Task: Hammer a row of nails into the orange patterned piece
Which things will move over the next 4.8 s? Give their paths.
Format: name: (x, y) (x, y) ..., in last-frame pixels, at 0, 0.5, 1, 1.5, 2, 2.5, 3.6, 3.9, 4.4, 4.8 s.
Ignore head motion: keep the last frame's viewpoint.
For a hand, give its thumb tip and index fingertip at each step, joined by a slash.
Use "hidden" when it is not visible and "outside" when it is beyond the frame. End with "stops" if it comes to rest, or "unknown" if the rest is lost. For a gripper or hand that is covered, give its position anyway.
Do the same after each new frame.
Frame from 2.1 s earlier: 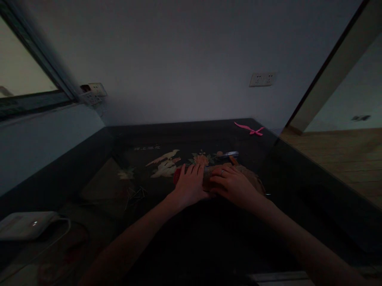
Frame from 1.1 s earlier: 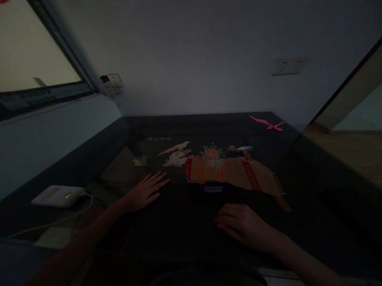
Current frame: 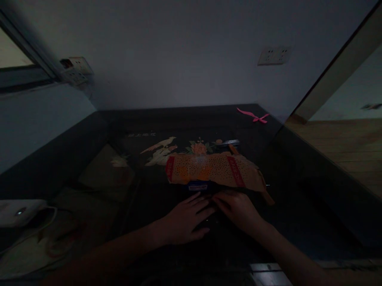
thin metal nail: hidden (185, 216) (184, 215) (184, 213) (183, 211) hidden hidden hidden hidden (175, 161)
left hand: (208, 232)/(217, 209) (185, 206)/(190, 204) (180, 218)/(184, 219) (178, 216)/(180, 216) (176, 214)/(182, 213) (177, 150)/(177, 149) (175, 152)/(176, 150) (176, 153)/(176, 151) (173, 150)/(172, 149) (174, 151)/(174, 152)
right hand: (217, 200)/(212, 201) (209, 217)/(207, 212) (210, 218)/(207, 209) (210, 211)/(207, 206) (226, 209)/(221, 209) (252, 189)/(244, 197) (236, 178)/(230, 192) (234, 179)/(229, 191) (235, 196)/(235, 204) (256, 187)/(255, 186)

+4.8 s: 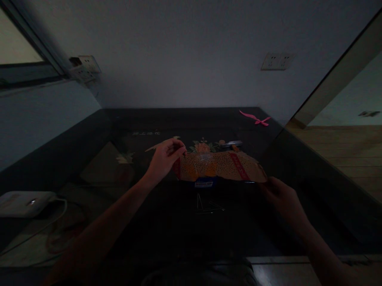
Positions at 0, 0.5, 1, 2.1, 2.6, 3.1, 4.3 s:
orange patterned piece with red stripes: (221, 167) (221, 167) (220, 166) (215, 166) (212, 167) stops
thin metal nail: (185, 157) hidden hidden hidden (193, 153) (204, 153) (205, 154)
left hand: (185, 148)/(184, 149) (185, 150)/(182, 148) (184, 150)/(181, 149) (184, 153)/(182, 150) (193, 148)/(190, 145) (204, 151)/(203, 150) (204, 152)/(206, 152)
right hand: (260, 185)/(258, 184) (267, 167)/(258, 165) (257, 170)/(256, 162) (241, 168)/(243, 156) (238, 169)/(241, 157) stops

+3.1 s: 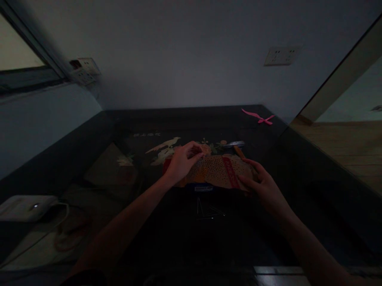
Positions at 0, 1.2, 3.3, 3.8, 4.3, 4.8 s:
wooden-handled hammer: (250, 164) (250, 164) (240, 162) (245, 156) (240, 161) (239, 164)
right hand: (238, 174)/(242, 161) (237, 174)/(241, 161) (251, 188)/(239, 169) (258, 193)/(248, 171) (255, 196)/(244, 177) (254, 196)/(243, 173)

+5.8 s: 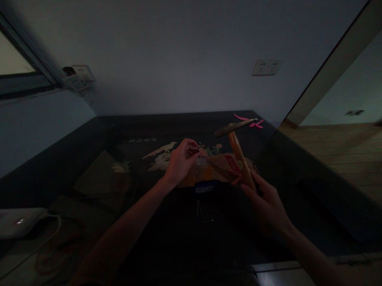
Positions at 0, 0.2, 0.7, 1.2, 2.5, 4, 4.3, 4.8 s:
wooden-handled hammer: (242, 164) (243, 165) (239, 163) (238, 162) (230, 160) (221, 171) (224, 165) (222, 170)
thin metal nail: (198, 157) (192, 162) (193, 165) (190, 163) (191, 162) hidden (192, 163) hidden
left hand: (199, 154)/(197, 148) (192, 155)/(191, 151) (192, 161)/(192, 158) (188, 158)/(188, 156) (191, 162)/(191, 159) (192, 163)/(188, 152) stops
right hand: (240, 184)/(235, 182) (243, 185)/(238, 183) (238, 188)/(233, 184) (236, 186)/(231, 181) (246, 191)/(231, 166) (236, 193)/(221, 181) (237, 191)/(223, 173) (238, 193)/(224, 180)

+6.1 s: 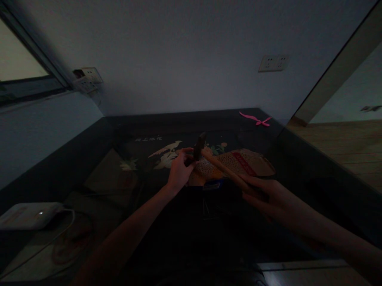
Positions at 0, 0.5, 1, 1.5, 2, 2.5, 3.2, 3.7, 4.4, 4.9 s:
wooden-handled hammer: (227, 172) (229, 169) (230, 169) (251, 165) (253, 167) (254, 166) (253, 166) (250, 165) (249, 166) (244, 154)
left hand: (198, 161)/(194, 151) (198, 161)/(194, 151) (198, 161)/(194, 150) (199, 162)/(196, 148) (210, 206)/(215, 210) (205, 215)/(207, 215) (209, 211)/(212, 211) (199, 154)/(200, 154) (201, 158)/(202, 158) (201, 161)/(202, 159)
right hand: (246, 194)/(231, 180) (245, 195)/(231, 182) (246, 197)/(235, 179) (248, 187)/(245, 175) (251, 190)/(248, 177) (252, 189)/(248, 178) (252, 189)/(248, 181) (249, 189)/(246, 176) (248, 190)/(245, 176) (254, 184)/(245, 161)

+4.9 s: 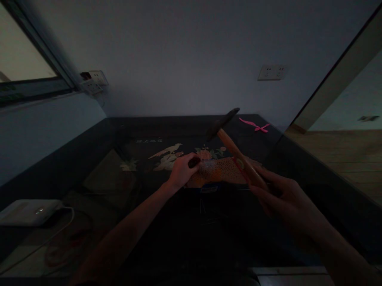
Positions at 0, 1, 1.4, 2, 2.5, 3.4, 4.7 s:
wooden-handled hammer: (241, 157) (235, 165) (235, 166) (232, 173) (233, 174) (233, 171) (248, 164)
right hand: (249, 186)/(241, 165) (250, 195)/(235, 175) (249, 194)/(237, 180) (246, 200)/(234, 187) (246, 200)/(235, 190) (247, 198)/(235, 188) (250, 184)/(247, 170)

